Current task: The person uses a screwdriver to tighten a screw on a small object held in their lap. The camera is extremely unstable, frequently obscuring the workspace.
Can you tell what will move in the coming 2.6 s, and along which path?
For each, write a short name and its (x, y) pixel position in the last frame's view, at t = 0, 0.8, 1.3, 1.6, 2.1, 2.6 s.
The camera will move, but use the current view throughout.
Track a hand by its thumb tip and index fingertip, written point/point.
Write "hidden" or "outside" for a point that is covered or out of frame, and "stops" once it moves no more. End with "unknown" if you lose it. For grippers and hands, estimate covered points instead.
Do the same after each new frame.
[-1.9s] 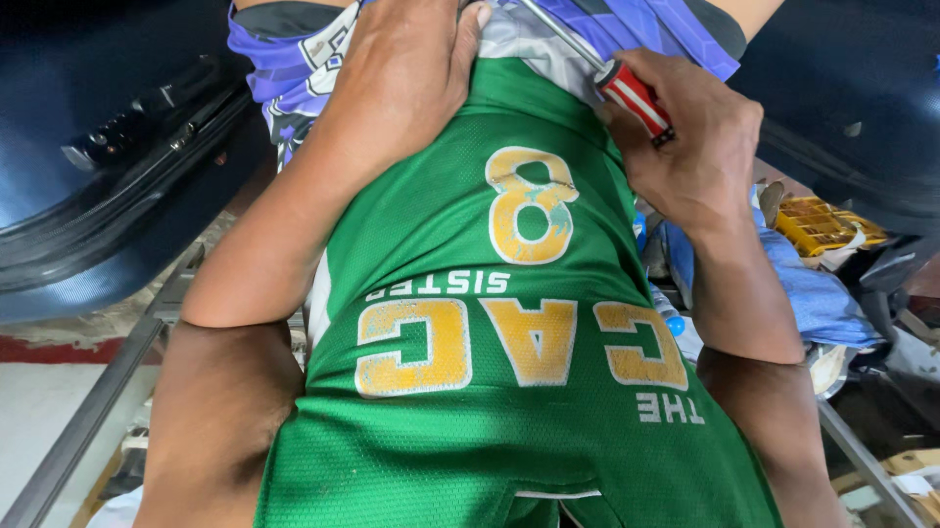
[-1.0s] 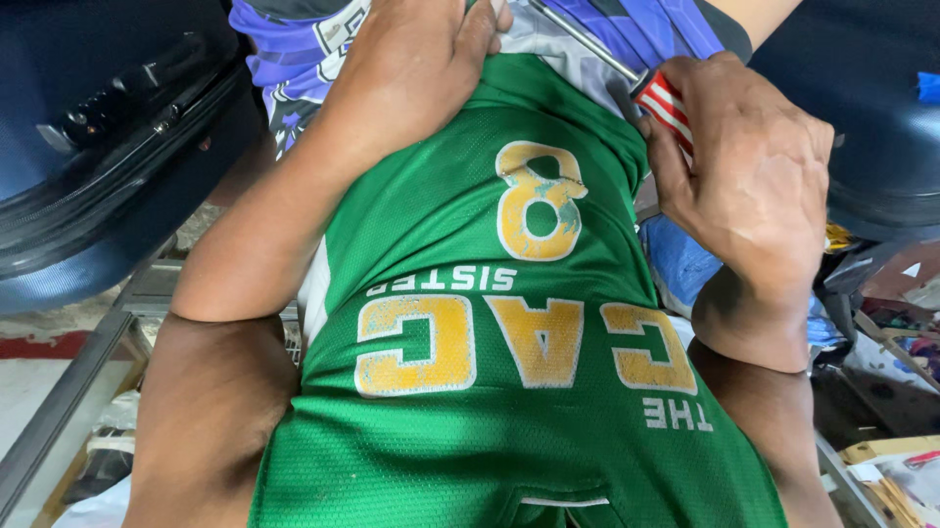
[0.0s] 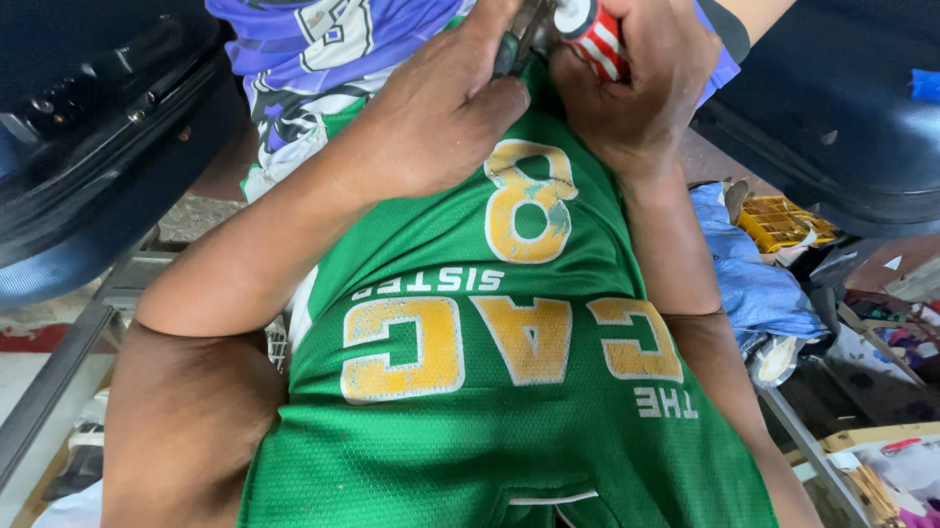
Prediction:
screwdriver with red-and-white striped handle: (589, 32) (613, 45) (634, 35) (640, 31) (637, 26) (645, 32)
pliers with dark green handles: (517, 40) (513, 56) (530, 50) (533, 53) (525, 56) (491, 38)
left hand: (499, 97)/outside (505, 102)/(522, 26) (524, 99)/(549, 1) (534, 93)/outside (527, 86)/(515, 50) (538, 54)/(523, 26)
right hand: (575, 37)/(601, 16) (576, 38)/(609, 25) (588, 23)/(618, 16) (611, 6)/(601, 9) (589, 8)/(590, 11) (601, 19)/(591, 24)

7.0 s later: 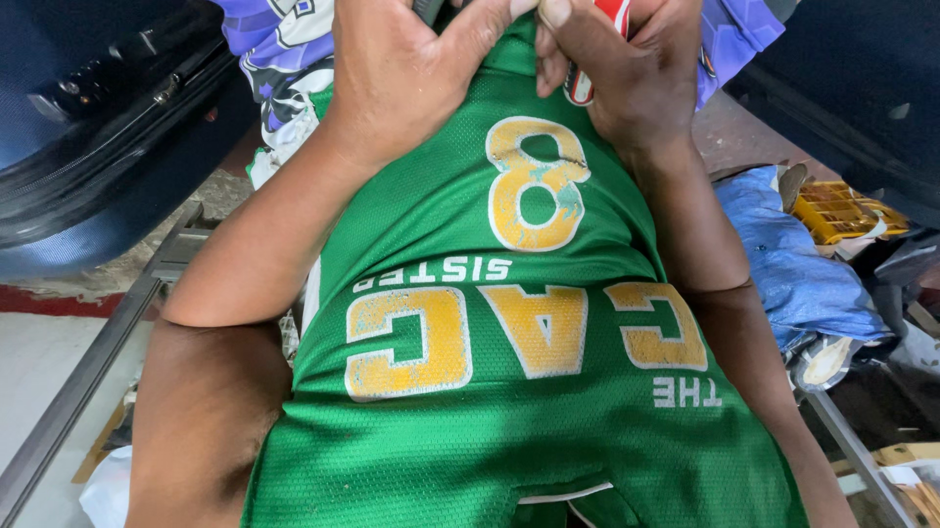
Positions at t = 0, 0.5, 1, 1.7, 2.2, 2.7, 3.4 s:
screwdriver with red-and-white striped handle: (609, 18) (615, 17) (616, 19) (607, 21) (620, 11) (621, 46) (631, 1)
pliers with dark green handles: (432, 9) (425, 10) (425, 13) (426, 17) (427, 20) (458, 13) (483, 34)
left hand: outside outside/(496, 5) (506, 0)/(486, 24) unknown
right hand: (556, 3)/(550, 32) outside/(547, 31) outside/(551, 37) (560, 4)/(570, 29) outside/(569, 36) outside/(624, 22) outside/(564, 16)

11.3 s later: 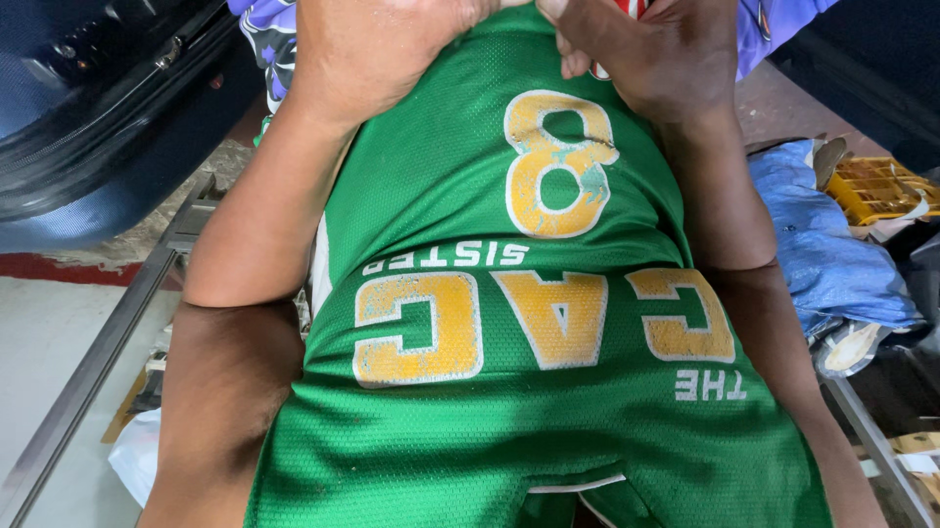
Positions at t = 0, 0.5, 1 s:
screwdriver with red-and-white striped handle: (629, 9) (634, 9) (654, 4)

